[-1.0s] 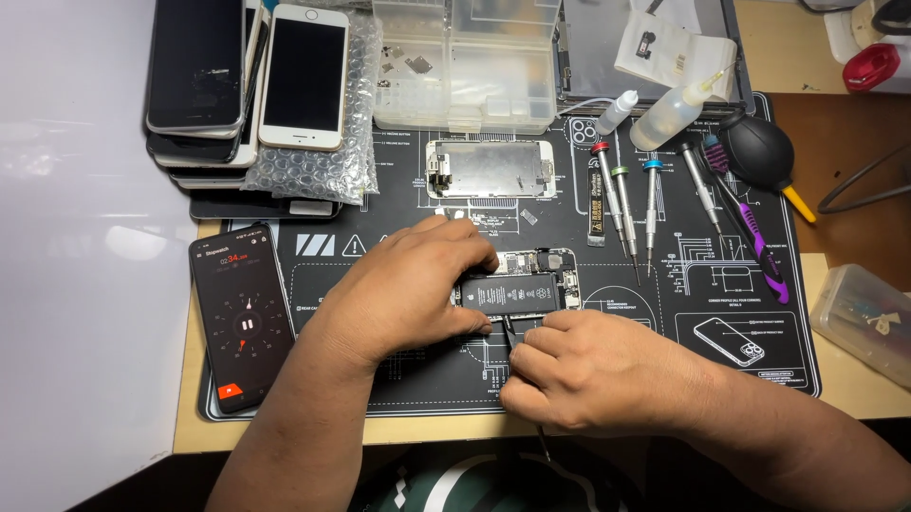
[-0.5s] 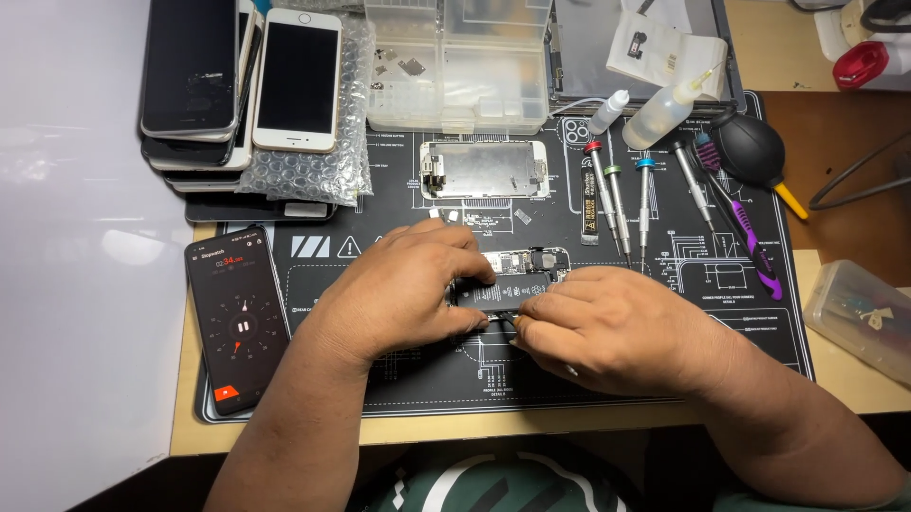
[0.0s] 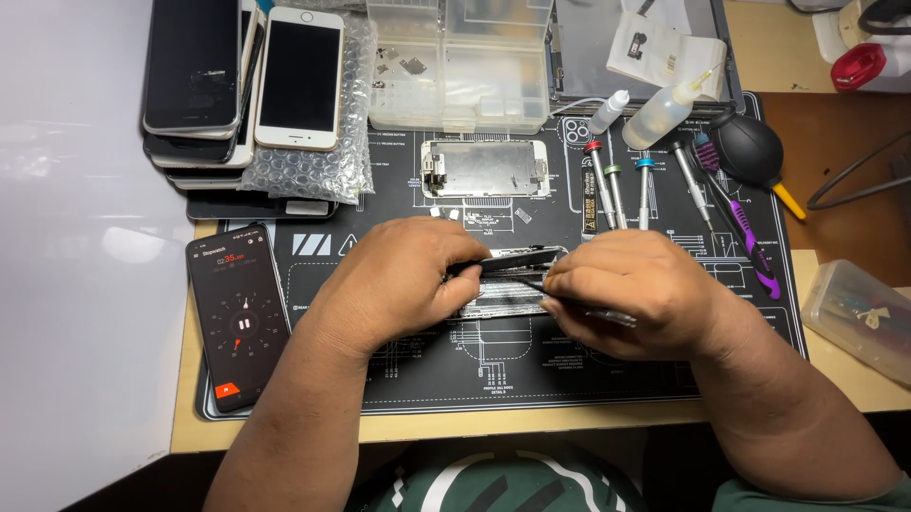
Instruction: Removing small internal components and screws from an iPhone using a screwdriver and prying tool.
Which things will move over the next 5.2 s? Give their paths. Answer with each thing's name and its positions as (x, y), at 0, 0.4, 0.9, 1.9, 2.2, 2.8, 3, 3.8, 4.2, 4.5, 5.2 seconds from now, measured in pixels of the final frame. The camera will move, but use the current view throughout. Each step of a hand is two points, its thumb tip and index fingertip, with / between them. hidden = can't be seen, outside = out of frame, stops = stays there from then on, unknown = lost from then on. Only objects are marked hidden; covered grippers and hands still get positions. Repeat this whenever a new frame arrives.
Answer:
black iPhone battery: (504, 262) (462, 217) (487, 146) (501, 154) (502, 151) (510, 122) (508, 108) (498, 104) stops
black metal tweezers: (572, 300) (642, 280) (633, 190) (614, 184) (609, 193) (607, 189) (608, 190) (606, 190) (613, 192) (608, 191) (594, 222)
left hand: (472, 274)/(486, 264) (432, 226)/(444, 212) (446, 154)/(459, 140) (474, 162)/(484, 150) (470, 160)/(484, 153) (479, 137)/(495, 128) (481, 115)/(493, 107) (461, 124)/(479, 112) (480, 129)/(492, 121) (474, 269)/(479, 228) (452, 342)/(448, 251)
right hand: (543, 305)/(551, 295) (579, 269)/(584, 263) (636, 185)/(606, 169) (600, 169)/(577, 172) (592, 176)/(573, 184) (589, 178)/(571, 185) (589, 177)/(573, 185) (585, 179)/(569, 186) (587, 187)/(578, 164) (591, 189)/(573, 164) (557, 228)/(548, 225)

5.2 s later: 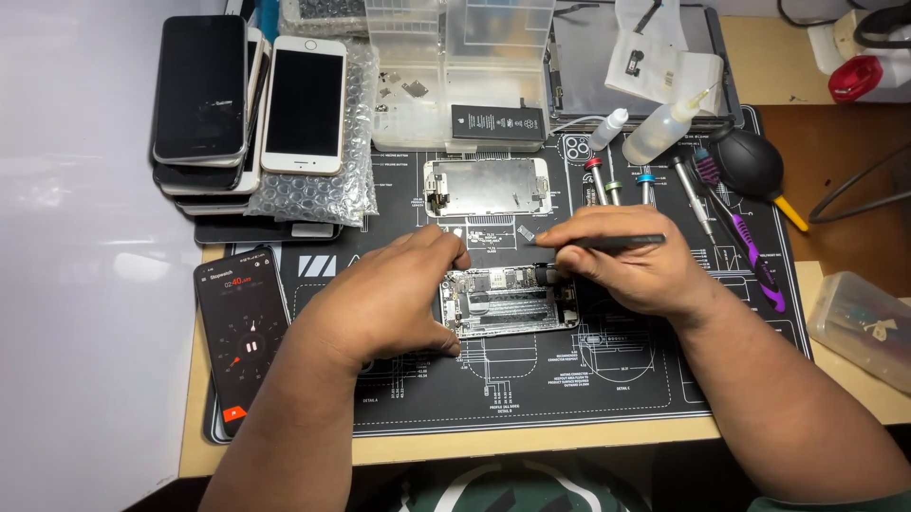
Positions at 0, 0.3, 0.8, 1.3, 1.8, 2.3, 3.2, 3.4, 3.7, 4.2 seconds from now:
black metal tweezers: (598, 242) (578, 232) (577, 246) (568, 254) (564, 253) (548, 227) (558, 232) (558, 244) (552, 264) (557, 257)
right hand: (560, 247)/(552, 244) (543, 250)/(535, 236) (534, 259)/(533, 251) (530, 262)/(525, 260) (526, 267)/(523, 264) (528, 250)/(524, 248) (529, 252)/(530, 244) (524, 259)/(528, 256) (524, 270)/(527, 263) (526, 267)/(527, 262)

